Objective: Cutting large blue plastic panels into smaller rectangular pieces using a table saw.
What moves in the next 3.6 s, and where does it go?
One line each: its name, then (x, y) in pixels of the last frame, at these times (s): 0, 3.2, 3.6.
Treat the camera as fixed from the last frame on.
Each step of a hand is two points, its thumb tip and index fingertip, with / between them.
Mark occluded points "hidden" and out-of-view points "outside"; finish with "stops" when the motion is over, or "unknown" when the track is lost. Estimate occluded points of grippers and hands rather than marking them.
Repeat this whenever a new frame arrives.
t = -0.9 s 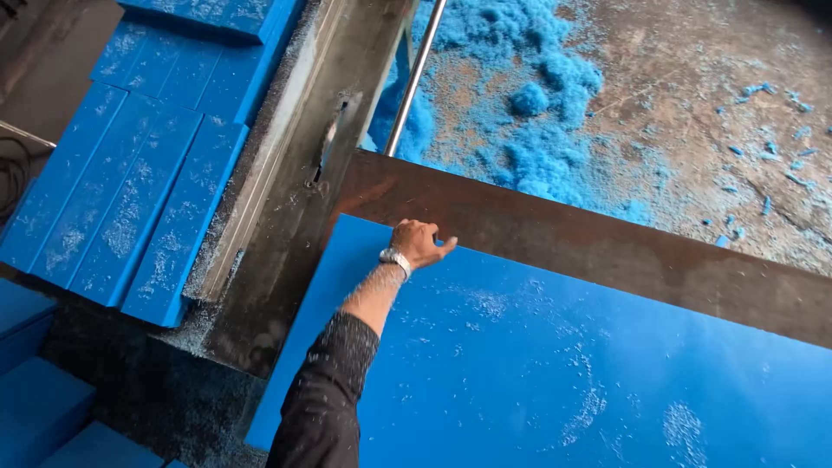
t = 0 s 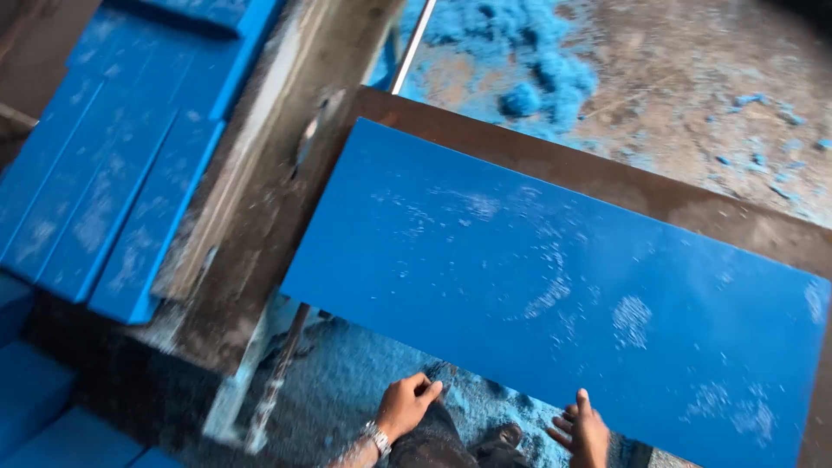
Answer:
left hand: (439, 389)/(431, 405) outside (624, 64)/(622, 65)

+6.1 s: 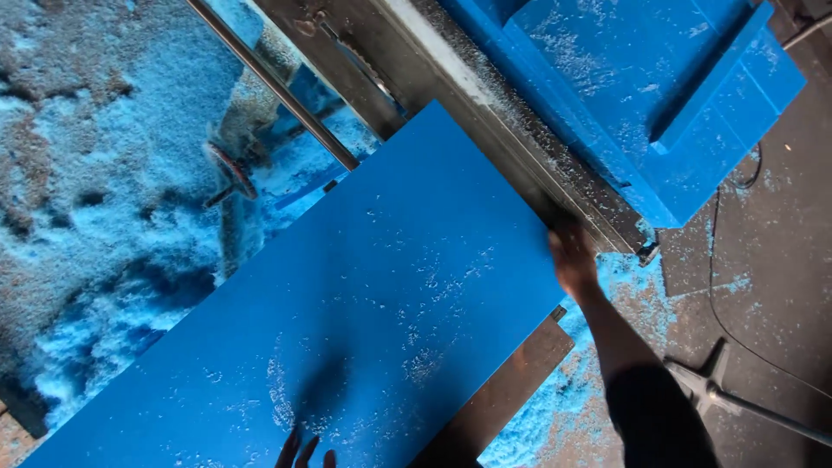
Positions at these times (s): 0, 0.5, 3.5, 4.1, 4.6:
large blue plastic panel: (306, 371) (350, 340) (333, 333) (230, 301) (230, 301)
right hand: (562, 244)/(551, 228) (498, 382)/(491, 403) (495, 333)/(499, 336) (573, 373)/(570, 368) (646, 330)/(653, 315)

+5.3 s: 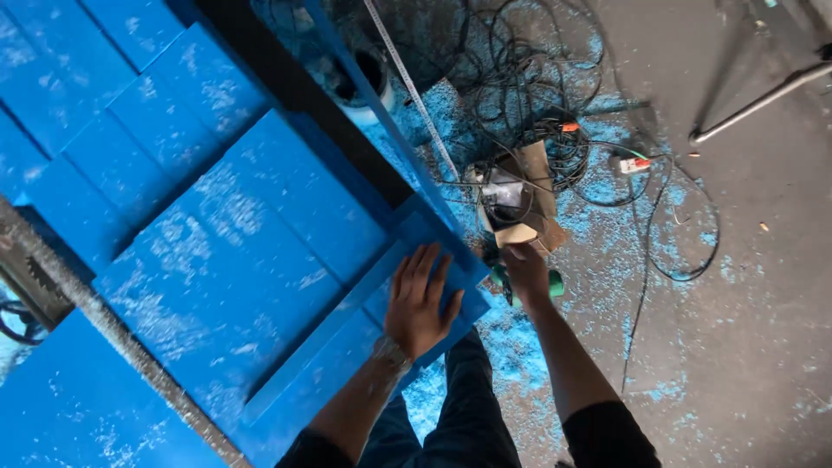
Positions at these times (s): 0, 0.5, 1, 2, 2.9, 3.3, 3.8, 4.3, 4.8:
large blue plastic panel: (71, 416) (71, 416) (71, 416) (71, 416) outside (44, 447) outside outside outside
narrow blue push stick: (325, 333) (325, 333) (325, 333) (325, 333) (206, 349) (261, 380) outside outside outside
left hand: (462, 286)/(452, 255) (460, 302)/(443, 263) (460, 301)/(442, 261) outside outside outside outside/(91, 456) outside outside/(67, 453)
right hand: (506, 250)/(510, 243) (432, 205)/(431, 214) (432, 185)/(423, 212) (286, 318)/(338, 345) (221, 407)/(240, 404) outside outside outside outside

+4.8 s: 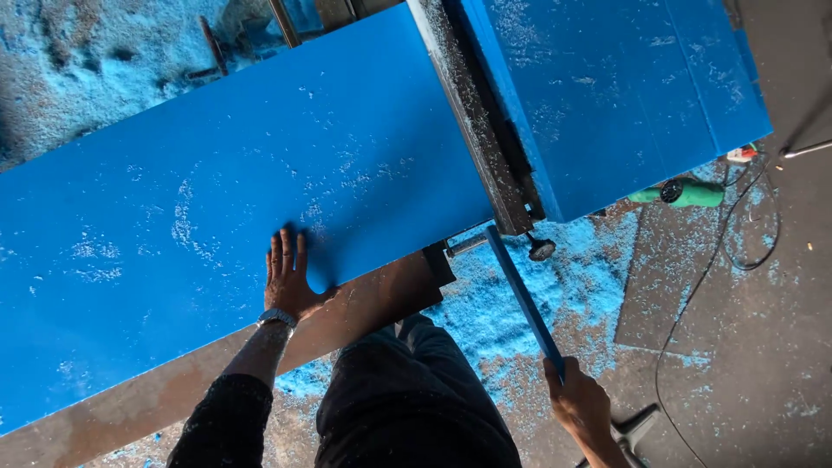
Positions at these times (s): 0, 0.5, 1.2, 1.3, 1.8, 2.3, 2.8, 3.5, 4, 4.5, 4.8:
large blue plastic panel: (202, 214) (203, 209) (189, 215) (189, 214) (181, 213) (173, 204) (163, 181) (120, 90) outside outside outside
narrow blue push stick: (525, 302) (526, 295) (524, 297) (523, 297) (519, 297) (515, 289) (506, 272) (478, 195) (438, 129) (432, 108) (422, 98)
rusty metal sliding saw table: (182, 383) (182, 383) (186, 375) (186, 373) (182, 375) (172, 367) (160, 350) (130, 281) (77, 210) (80, 191) (69, 172)
left hand: (341, 287)/(301, 235) (340, 288)/(299, 236) (334, 287)/(295, 235) (330, 292)/(295, 233) (329, 287)/(291, 232) (324, 282)/(287, 224) (317, 267)/(279, 208) (296, 212)/(254, 151) (263, 158)/(215, 93) (259, 149)/(213, 81) (255, 138)/(205, 68)
right hand: (547, 368)/(561, 380) (552, 361)/(566, 377) (548, 361)/(564, 374) (546, 361)/(562, 372) (541, 363)/(558, 370) (538, 355)/(553, 364) (531, 337)/(545, 350) (508, 267)/(528, 282) (474, 204)/(494, 216) (470, 183)/(491, 198) (458, 177)/(480, 185)

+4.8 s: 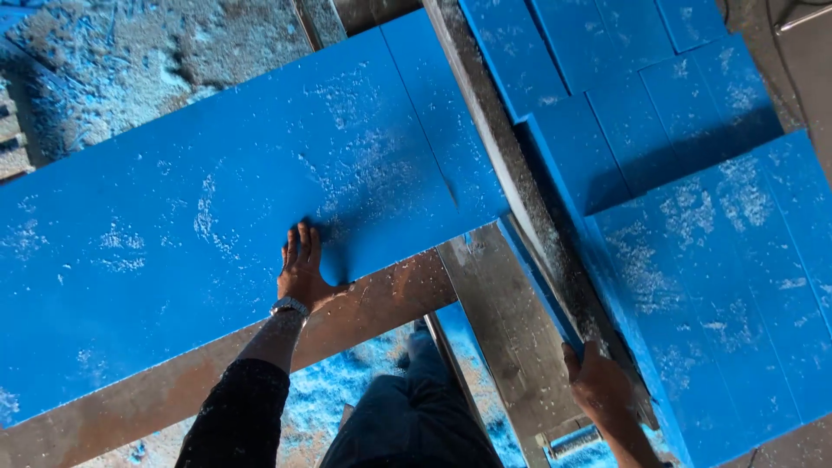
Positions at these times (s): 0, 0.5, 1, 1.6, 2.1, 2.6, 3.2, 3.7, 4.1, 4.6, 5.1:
large blue plastic panel: (227, 218) (212, 151) (148, 18) outside outside outside outside stops
narrow blue push stick: (541, 285) (528, 246) (517, 177) (309, 95) (271, 46) stops
rectangular blue plastic strip: hidden (432, 87) (421, 35) outside outside outside (680, 131) (691, 115) (705, 211) stops
rectangular blue plastic strip: (514, 55) (514, 55) (514, 55) (514, 55) (514, 55) (514, 55) (514, 55) (514, 55) outside outside outside
rusty metal sliding saw table: (202, 371) (206, 347) (197, 309) (347, 191) stops
left hand: (352, 287)/(313, 229) (344, 259)/(304, 207) (327, 244)/(291, 185) (320, 187)/(274, 127) (322, 171)/(275, 103) (303, 167)/(260, 106) (314, 174)/(301, 160) (327, 156)/(313, 140) (345, 160)/(330, 142) (315, 182)/(299, 167) (236, 180)/(218, 169)
right hand: (569, 352)/(590, 359) (554, 310)/(574, 328) (545, 246)/(566, 265) (347, 156)/(368, 148) (389, 35)/outside outside (681, 106)/(731, 124) (648, 106)/(679, 93) (488, 40)/(506, 5) (479, 21)/outside (322, 164)/(355, 174)

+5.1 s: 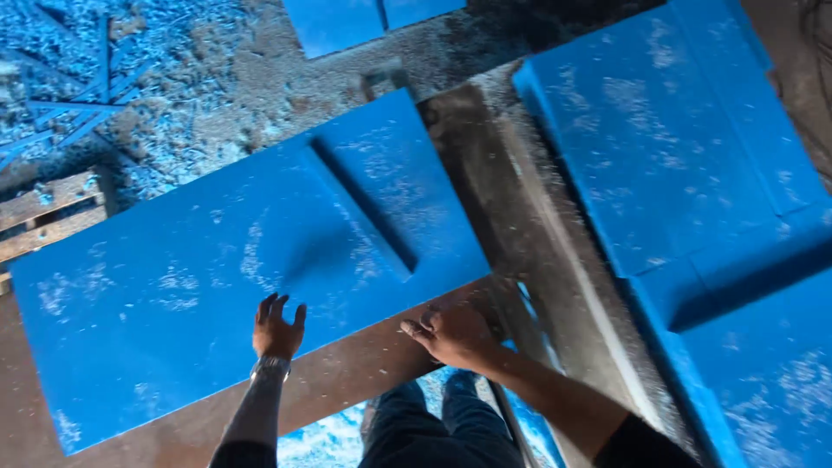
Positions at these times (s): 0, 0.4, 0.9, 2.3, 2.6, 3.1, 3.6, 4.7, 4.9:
large blue plastic panel: (247, 266) (238, 296) (252, 291) outside outside outside outside outside outside
rusty metal sliding saw table: (299, 390) (299, 390) (297, 426) outside outside outside outside outside outside
left hand: (304, 309)/(287, 297) (281, 230)/(260, 207) (283, 191)/(259, 169) (360, 409)/(337, 381) (378, 460)/(364, 432) outside outside outside outside
right hand: (405, 333)/(435, 338) (374, 329)/(387, 310) (390, 349)/(381, 374) outside outside outside outside outside outside

